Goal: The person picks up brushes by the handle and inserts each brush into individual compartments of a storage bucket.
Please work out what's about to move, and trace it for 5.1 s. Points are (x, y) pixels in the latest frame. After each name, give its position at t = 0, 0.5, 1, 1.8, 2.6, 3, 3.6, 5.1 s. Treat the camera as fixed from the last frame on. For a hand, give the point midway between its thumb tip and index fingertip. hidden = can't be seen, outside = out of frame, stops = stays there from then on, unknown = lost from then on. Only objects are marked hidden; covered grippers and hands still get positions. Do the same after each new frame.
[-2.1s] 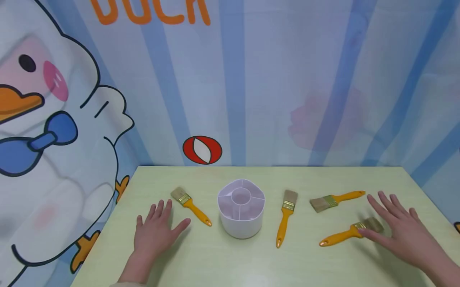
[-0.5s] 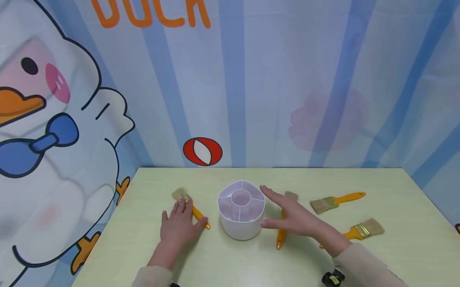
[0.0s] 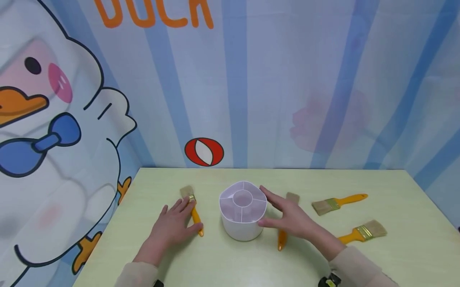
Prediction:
paintbrush with orange handle: (194, 210) (195, 209) (193, 209) (194, 209) (197, 207) (197, 205) (200, 192) (225, 187)
left hand: (200, 208) (200, 208) (195, 205) (197, 203) (202, 201) (199, 199) (203, 185) (224, 182)

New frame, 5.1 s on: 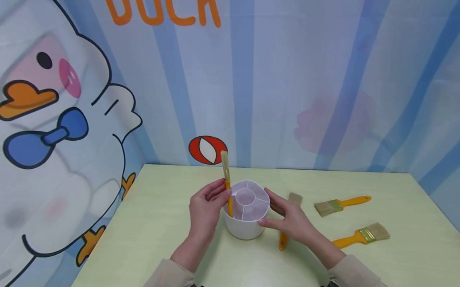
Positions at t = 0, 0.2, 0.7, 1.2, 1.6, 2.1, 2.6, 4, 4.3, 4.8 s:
paintbrush with orange handle: (228, 186) (229, 191) (229, 195) (233, 197) (232, 201) stops
left hand: (227, 180) (228, 183) (228, 188) (231, 189) (229, 192) (223, 198) (225, 204) (230, 202) stops
right hand: (259, 200) (259, 200) (258, 200) (259, 200) (259, 200) (259, 200) (261, 200) (279, 215) (281, 215) (282, 210)

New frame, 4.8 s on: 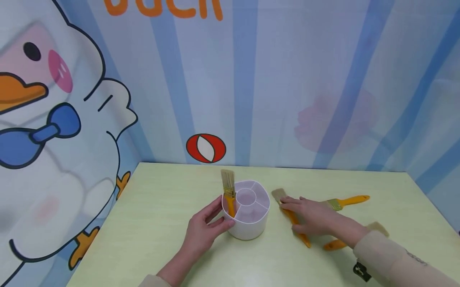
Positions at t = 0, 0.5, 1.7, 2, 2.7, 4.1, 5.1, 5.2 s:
paintbrush with orange handle: (293, 217) (292, 215) (294, 212) (293, 213) (289, 212) (293, 187) (246, 162) (242, 164)
right hand: (281, 210) (281, 207) (286, 206) (284, 206) (279, 204) (286, 183) (246, 161) (242, 162)

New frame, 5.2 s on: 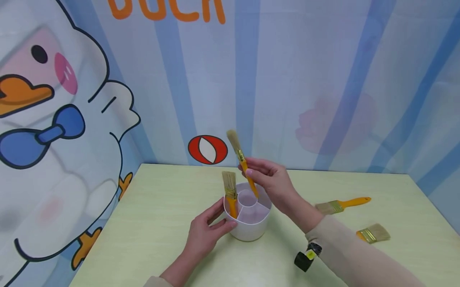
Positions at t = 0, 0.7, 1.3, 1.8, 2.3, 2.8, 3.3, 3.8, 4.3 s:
paintbrush with orange handle: (244, 165) (246, 180) (244, 189) (242, 192) (242, 197) stops
right hand: (244, 163) (244, 176) (243, 184) (240, 186) (241, 187) (268, 180) (293, 179) (319, 189) (332, 199)

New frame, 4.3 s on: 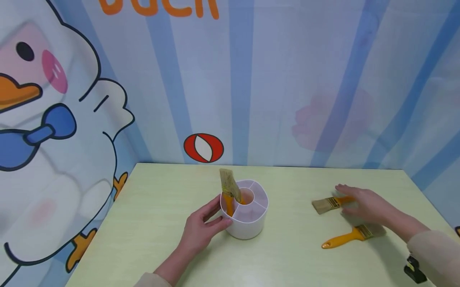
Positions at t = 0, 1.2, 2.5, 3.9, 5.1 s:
paintbrush with orange handle: (340, 201) (324, 202) (308, 204) (303, 196) (257, 168)
right hand: (329, 195) (310, 205) (302, 202) (295, 192) (254, 163)

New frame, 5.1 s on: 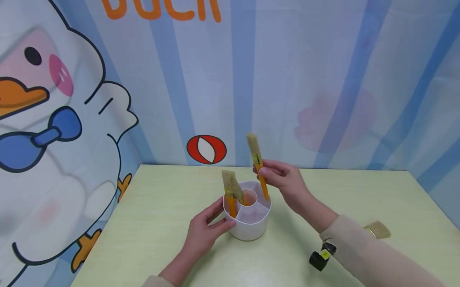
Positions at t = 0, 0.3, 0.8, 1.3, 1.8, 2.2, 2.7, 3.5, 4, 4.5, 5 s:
paintbrush with orange handle: (231, 202) (231, 202) (231, 202) (231, 202) (231, 202) (231, 202) (231, 205) (233, 210) (236, 213) stops
paintbrush with orange handle: (259, 169) (261, 177) (260, 185) (257, 187) (255, 185) (259, 185) (258, 189) (253, 186) (248, 186) stops
right hand: (257, 164) (257, 170) (257, 179) (254, 184) (256, 184) (263, 183) (275, 183) (289, 188) (293, 190) (297, 190) (312, 207)

